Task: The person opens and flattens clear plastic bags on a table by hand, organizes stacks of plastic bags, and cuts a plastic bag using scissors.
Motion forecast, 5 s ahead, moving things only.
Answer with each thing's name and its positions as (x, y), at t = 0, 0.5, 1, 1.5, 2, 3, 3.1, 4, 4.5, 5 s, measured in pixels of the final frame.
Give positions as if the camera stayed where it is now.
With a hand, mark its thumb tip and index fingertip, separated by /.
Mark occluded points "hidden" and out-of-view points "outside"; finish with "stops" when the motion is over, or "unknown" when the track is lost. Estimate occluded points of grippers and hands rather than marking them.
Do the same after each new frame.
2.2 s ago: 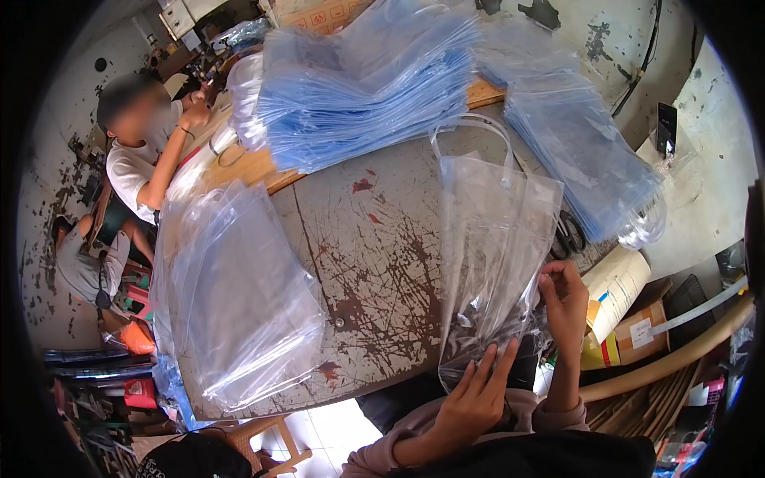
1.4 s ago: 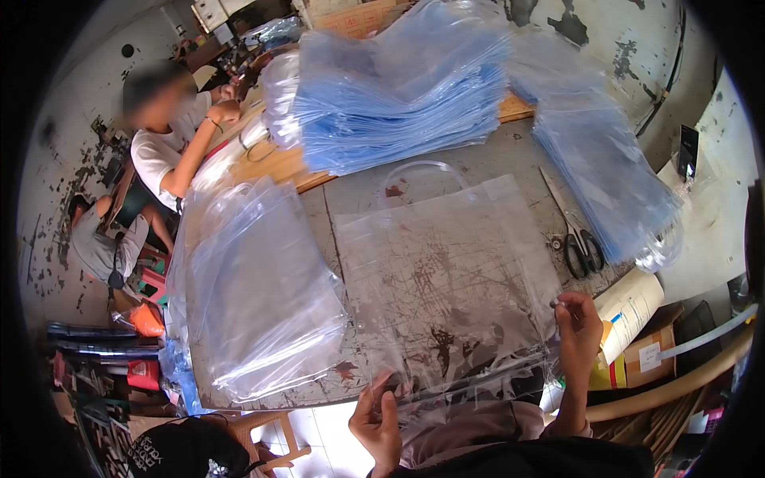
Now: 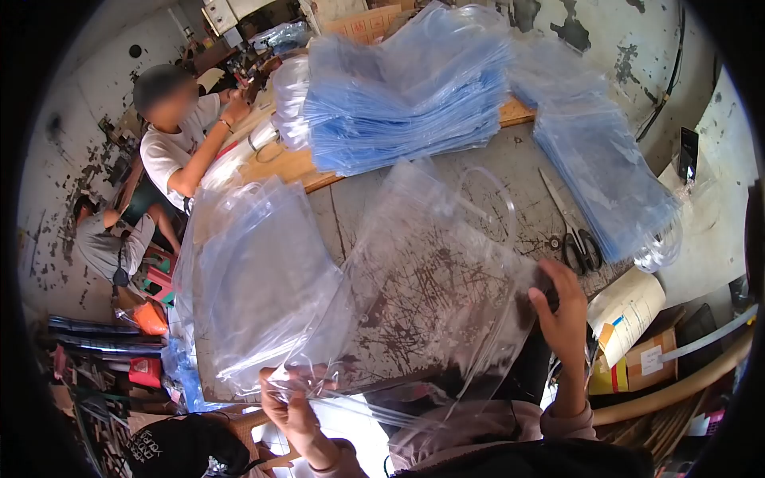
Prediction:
clear plastic bag with handles: (418, 305) (446, 295) (418, 275) (423, 274) (450, 302) (475, 303) (481, 290) (470, 293) (464, 295) (462, 300)
left hand: (296, 389)/(284, 374) (299, 298)/(299, 267) (527, 341)/(539, 325) (514, 355)/(524, 347) (530, 448)/(545, 446) (546, 469)/(553, 462) (517, 453)/(555, 439) (422, 192)/(417, 206) (421, 180)/(426, 195) (425, 200)/(419, 198)
right hand: (539, 290)/(549, 265) (554, 337)/(564, 316) (491, 413)/(489, 392) (502, 395)/(496, 378) (494, 351)/(483, 309) (416, 253)/(426, 197) (416, 256)/(429, 198) (418, 269)/(421, 207) (424, 265)/(404, 215) (388, 266)/(392, 215)

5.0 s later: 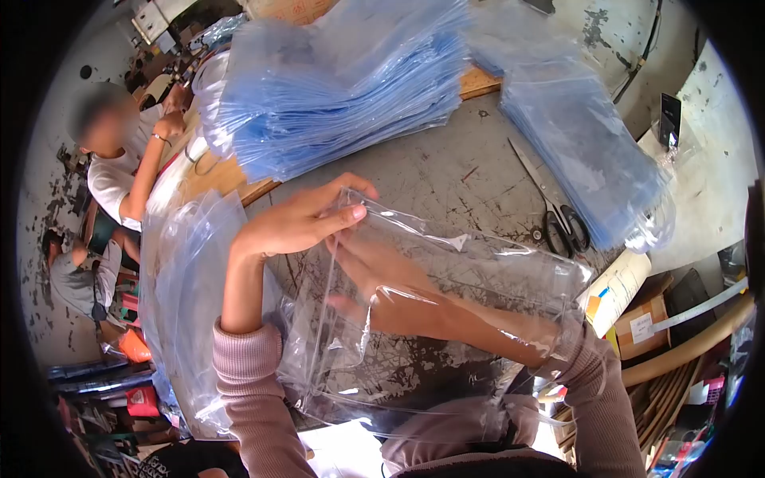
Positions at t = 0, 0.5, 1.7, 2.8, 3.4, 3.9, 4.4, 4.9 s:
left hand: (369, 208)/(365, 202) (363, 193)/(359, 209) (362, 244)/(364, 235) (325, 228)/(328, 231) (335, 224)/(341, 231) (324, 235)/(325, 228) (324, 226)/(331, 224) (328, 222)/(335, 224)
right hand: (338, 289)/(333, 229) (335, 292)/(341, 224) (334, 349)/(321, 275) (338, 344)/(325, 256) (336, 314)/(319, 257) (335, 311)/(317, 256) (336, 319)/(328, 256) (337, 308)/(339, 267)

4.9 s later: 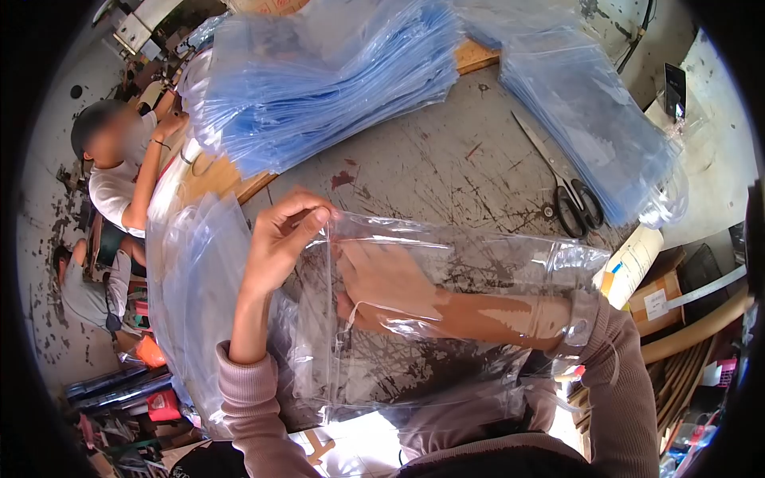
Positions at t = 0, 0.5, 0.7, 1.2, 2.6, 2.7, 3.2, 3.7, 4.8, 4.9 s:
clear plastic bag with handles: (440, 323) (438, 327) (437, 326) (451, 328) (487, 347) (490, 322) (478, 330) (470, 335) (462, 340) (456, 337)
left hand: (325, 212)/(333, 213) (331, 211)/(341, 219) (328, 210)/(341, 213) (330, 248)/(320, 238) (385, 376)/(383, 355) (377, 353)/(377, 335) (355, 367)/(350, 342) (357, 395)/(356, 363) (331, 369)/(306, 369) (316, 362)/(292, 363)
right hand: (342, 300)/(342, 258) (353, 299)/(331, 264) (353, 300)/(331, 261) (356, 318)/(337, 260) (511, 317)/(462, 309) (489, 346)/(448, 292) (615, 317)/(576, 302) (605, 321)/(596, 290) (601, 249)/(596, 245) (591, 247)/(586, 242)

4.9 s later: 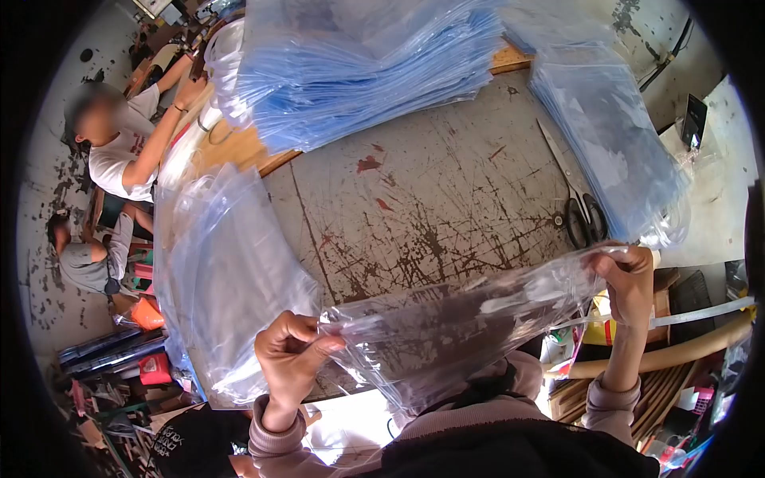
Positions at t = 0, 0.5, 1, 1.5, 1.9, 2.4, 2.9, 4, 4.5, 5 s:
clear plastic bag with handles: (469, 329) (453, 321) (456, 319) (467, 311) (491, 292) (609, 148) (604, 141) (629, 140) hidden hidden
left hand: (337, 341)/(313, 342) (343, 328)/(315, 318) (322, 300)/(317, 272) (360, 272)/(370, 266) (378, 250)/(391, 209) (472, 256)/(488, 213) (517, 287)/(524, 255) (595, 235)/(595, 218) (619, 229)/(628, 199) (637, 204)/(634, 188)
right hand: (593, 263)/(590, 257) (588, 228)/(578, 224) (602, 226)/(595, 219) (591, 234)/(591, 192) (633, 255)/(633, 239) (686, 168)/(681, 162) (682, 161)/(686, 155) (635, 240)/(640, 205) (657, 226)/(649, 211) (648, 210)/(655, 195)

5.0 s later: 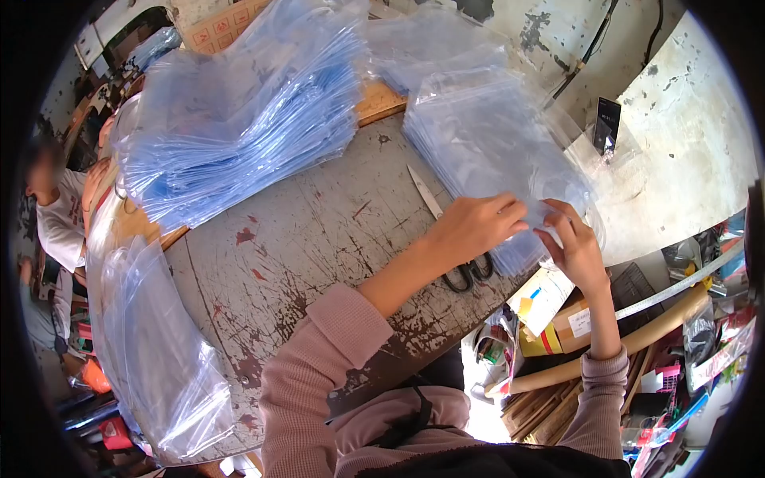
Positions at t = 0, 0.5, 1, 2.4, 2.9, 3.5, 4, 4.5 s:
left hand: (521, 233)/(516, 218) (509, 241)/(513, 227) (517, 242)/(517, 233) (508, 273)/(516, 244) (511, 230)/(511, 225) (512, 264)/(508, 249) (517, 225)/(519, 221) (527, 230)/(528, 220)
right hand: (540, 234)/(545, 219) (549, 236)/(539, 222) (551, 238)/(548, 212) (549, 226)/(552, 215) (540, 235)/(546, 221) (545, 223)/(550, 213) (533, 254)/(548, 216) (546, 222)/(553, 206)

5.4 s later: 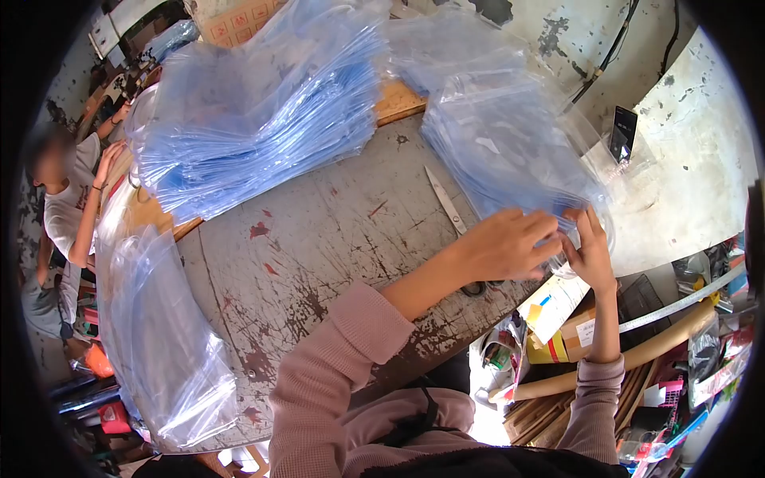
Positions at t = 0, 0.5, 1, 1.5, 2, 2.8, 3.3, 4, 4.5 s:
stack of clear bluish plastic bags: (512, 164) (511, 160) (509, 162) (511, 158) (510, 157) (465, 265) (458, 270) (469, 278) (473, 102)
left hand: (540, 272)/(544, 248) (552, 230)/(542, 222) (517, 281)/(531, 250) (555, 237)/(535, 240) (545, 235)/(546, 230) (344, 125)/(401, 147) (395, 206)/(390, 202) (418, 219)/(407, 202) (297, 168)/(261, 107)
right hand: (556, 236)/(565, 215) (556, 240)/(567, 214) (558, 228)/(569, 207) (560, 228)/(567, 206) (549, 247)/(568, 204) (533, 396)/(535, 387) (519, 406)/(536, 398) (536, 322)/(531, 316) (597, 213)/(607, 182)

